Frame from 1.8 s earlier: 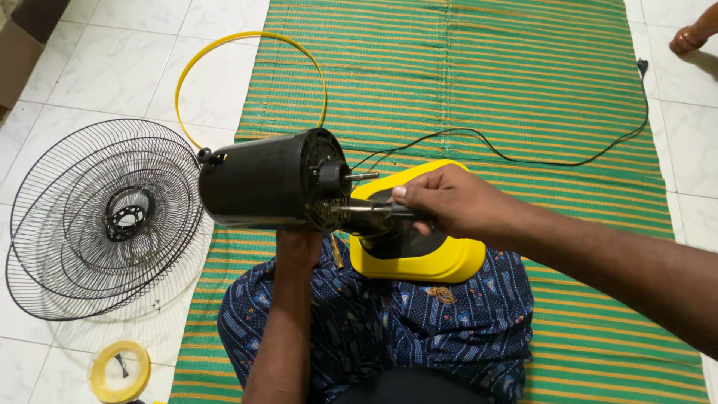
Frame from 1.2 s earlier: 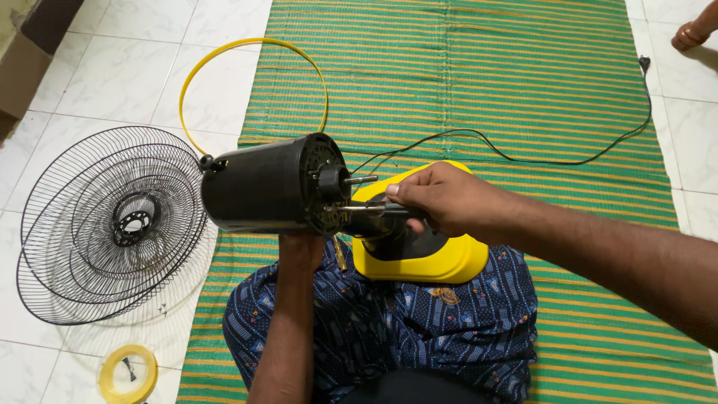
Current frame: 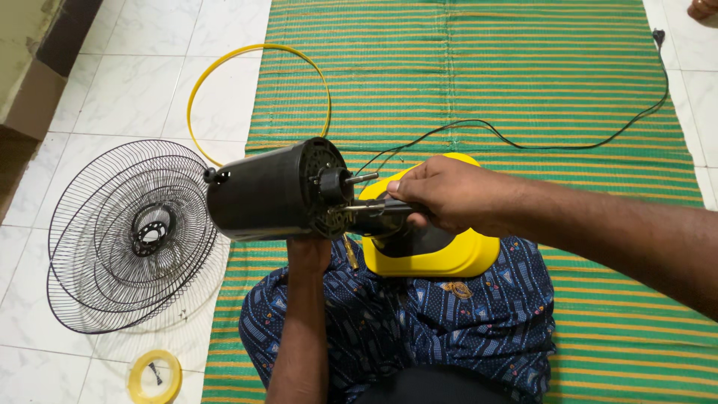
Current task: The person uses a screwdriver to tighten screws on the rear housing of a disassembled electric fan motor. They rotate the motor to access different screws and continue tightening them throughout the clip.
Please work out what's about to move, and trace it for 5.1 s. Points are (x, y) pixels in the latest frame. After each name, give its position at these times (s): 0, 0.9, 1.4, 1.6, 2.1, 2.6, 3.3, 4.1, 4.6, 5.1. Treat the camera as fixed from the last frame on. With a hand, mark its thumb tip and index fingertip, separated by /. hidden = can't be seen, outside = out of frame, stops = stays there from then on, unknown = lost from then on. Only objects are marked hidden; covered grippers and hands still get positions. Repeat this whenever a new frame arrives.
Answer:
black-handled screwdriver: (392, 208) (393, 210) (393, 209) (393, 210) (392, 214) (390, 216) (365, 217) stops
left hand: (306, 213)/(310, 195) (308, 217)/(311, 193) (305, 216)/(308, 192) (306, 217)/(309, 192) (308, 217)/(310, 196) (307, 217)/(312, 195) (305, 214)/(311, 191) (310, 208)/(314, 192) (308, 207)/(314, 188) (321, 211)/(318, 193)
right hand: (389, 188)/(406, 220) (393, 191)/(399, 220) (393, 189)/(400, 218) (392, 191)/(399, 220) (389, 194)/(399, 225) (384, 233)/(384, 207) (371, 225)/(361, 205) (384, 237)/(363, 217) (368, 231)/(377, 218) (360, 232)/(383, 220)

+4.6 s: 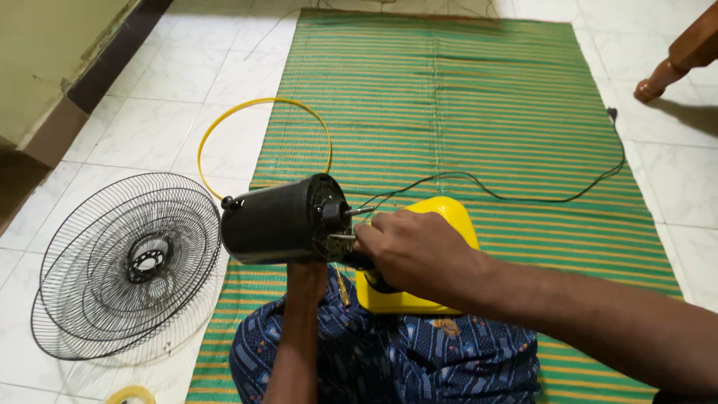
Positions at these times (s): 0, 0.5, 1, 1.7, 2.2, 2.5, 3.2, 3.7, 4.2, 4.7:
black and yellow fan body with motor: (319, 232) (322, 230) (315, 247) (297, 314) (308, 327) (326, 306) (323, 351) (374, 333) (379, 315) (333, 328)
black-handled screwdriver: (357, 238) (359, 238) (341, 263) (404, 219) (434, 198) (448, 188) (488, 183) (546, 143) hidden hidden
left hand: (304, 236)/(311, 220) (316, 241)/(314, 224) (310, 258)/(308, 237) (287, 312)/(286, 288) (273, 342)/(274, 322) (269, 340)/(274, 316) (270, 373)/(279, 343) (307, 373)/(322, 349) outside outside/(231, 366)
right hand: (365, 254)/(374, 242) (358, 253)/(379, 244) (361, 279)/(353, 258) (330, 389)/(331, 371) (394, 221)/(391, 207) (424, 203)/(437, 183) (467, 214)/(477, 179) (534, 176)/(532, 154) (556, 140)/(558, 121) (479, 192)/(453, 164)

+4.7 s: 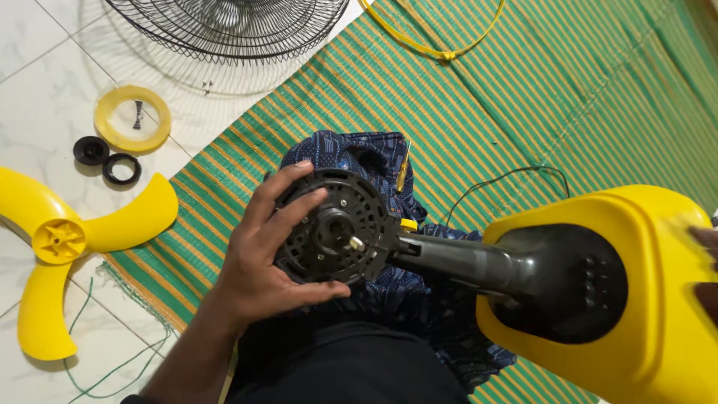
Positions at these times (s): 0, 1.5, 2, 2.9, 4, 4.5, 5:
black and yellow fan body with motor: (415, 249) (350, 263) (344, 265) (340, 265) (323, 269) (317, 264) (321, 259)
black-handled screwdriver: hidden (419, 231) (389, 246) (353, 246) (326, 255) (344, 265) (349, 258)
left hand: (346, 293)/(322, 193) (336, 315)/(311, 225) (331, 319)/(302, 229) (333, 316)/(302, 230) (344, 282)/(361, 244) (356, 286)/(363, 249) (358, 282)/(357, 250)
right hand: (663, 290)/(677, 246) (418, 251)/(433, 205) (395, 269)/(408, 235) (367, 279)/(354, 246) (360, 302)/(337, 277) (346, 306)/(330, 277) (349, 298)/(330, 266)

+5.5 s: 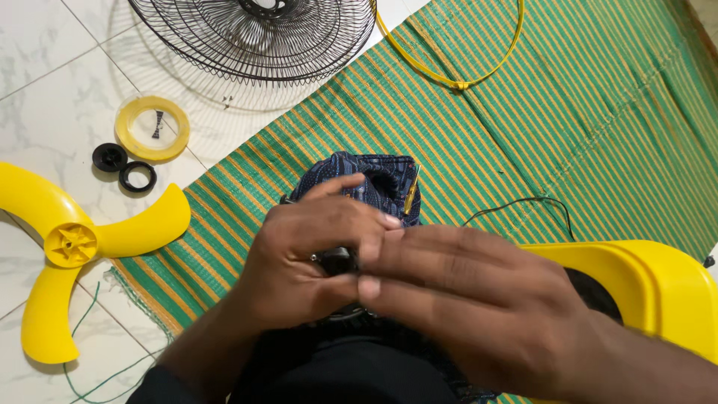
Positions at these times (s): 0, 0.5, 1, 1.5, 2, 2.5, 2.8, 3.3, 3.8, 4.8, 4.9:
black and yellow fan body with motor: (341, 265) (349, 270) (359, 264) (359, 294) (355, 299) (383, 264) (383, 255) (393, 240) (394, 253) (408, 245) (411, 243)
black-handled screwdriver: hidden hidden hidden (403, 275) (422, 259) (444, 241) (437, 265) (430, 287) hidden hidden hidden
left hand: (393, 280)/(398, 232) (391, 284)/(395, 238) (386, 290)/(398, 243) (386, 280)/(392, 241) (383, 279)/(395, 251) (354, 274)/(360, 191) (311, 319)/(301, 186) (354, 264)/(311, 188) (352, 269)/(315, 198) (353, 213)/(353, 191) (355, 212)/(355, 188)
right hand: (408, 326)/(374, 285) (413, 338)/(379, 286) (387, 288)/(368, 244) (396, 292)/(382, 248) (405, 298)/(377, 273) (461, 253)/(467, 228) (432, 208)/(425, 203) (387, 285)/(388, 148) (395, 310)/(406, 166) (432, 285)/(428, 174) (433, 286)/(435, 169)

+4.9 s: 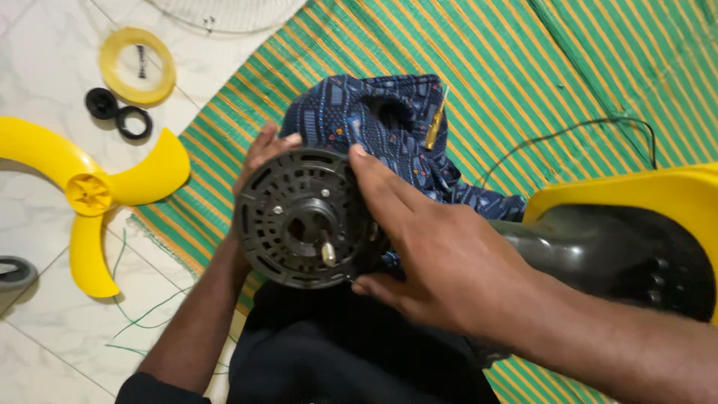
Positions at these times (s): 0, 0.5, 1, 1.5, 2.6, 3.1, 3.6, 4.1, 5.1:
black and yellow fan body with motor: (359, 230) (374, 217) (379, 217) (377, 212) (354, 205) (381, 211) (388, 202) (380, 205) (384, 209)
black-handled screwdriver: hidden (535, 229) (510, 226) (505, 237) (535, 225) (528, 223) (525, 231) (525, 240) (525, 257)
left hand: (317, 188)/(311, 162) (327, 216)/(299, 151) (328, 240)/(248, 161) (323, 246)/(253, 147) (333, 189)/(321, 150) (329, 187)/(315, 147) (338, 221)/(274, 137) (261, 245)/(192, 88) (237, 188)/(286, 84)
right hand: (358, 290)/(358, 146) (408, 271)/(401, 179) (400, 261)/(406, 216) (380, 269)/(391, 227) (431, 217)/(434, 202) (398, 239)/(408, 198) (408, 247)/(403, 199) (393, 267)/(397, 221) (390, 264)/(401, 206)

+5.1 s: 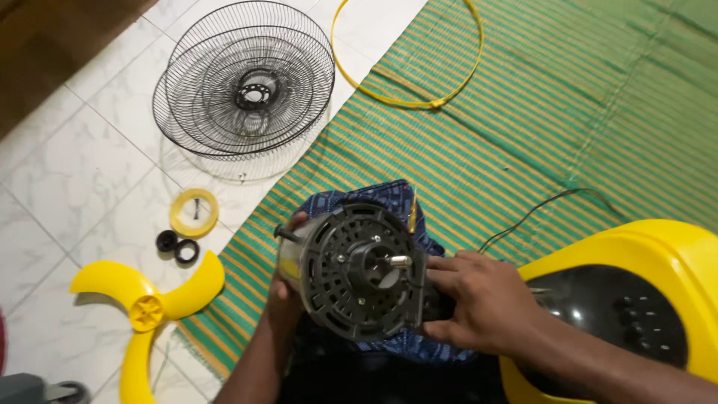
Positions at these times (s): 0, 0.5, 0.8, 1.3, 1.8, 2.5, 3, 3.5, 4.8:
black and yellow fan body with motor: (404, 283) (387, 307) (394, 309) (401, 282) (408, 275) (543, 259) (572, 259) (539, 243) (452, 276)
left hand: (284, 293)/(307, 210) (282, 242)/(306, 210) (280, 294)/(300, 212) (271, 296)/(296, 203) (275, 289)/(300, 206) (506, 330)/(489, 141) (551, 289)/(525, 123) (464, 202)/(506, 87) (392, 353)/(422, 216)
right hand: (425, 332)/(418, 278) (423, 343)/(415, 283) (425, 344)/(414, 285) (423, 332)/(410, 267) (420, 329)/(412, 270) (527, 297)/(530, 242) (554, 299)/(557, 234) (491, 271)/(521, 231) (429, 291)/(452, 268)

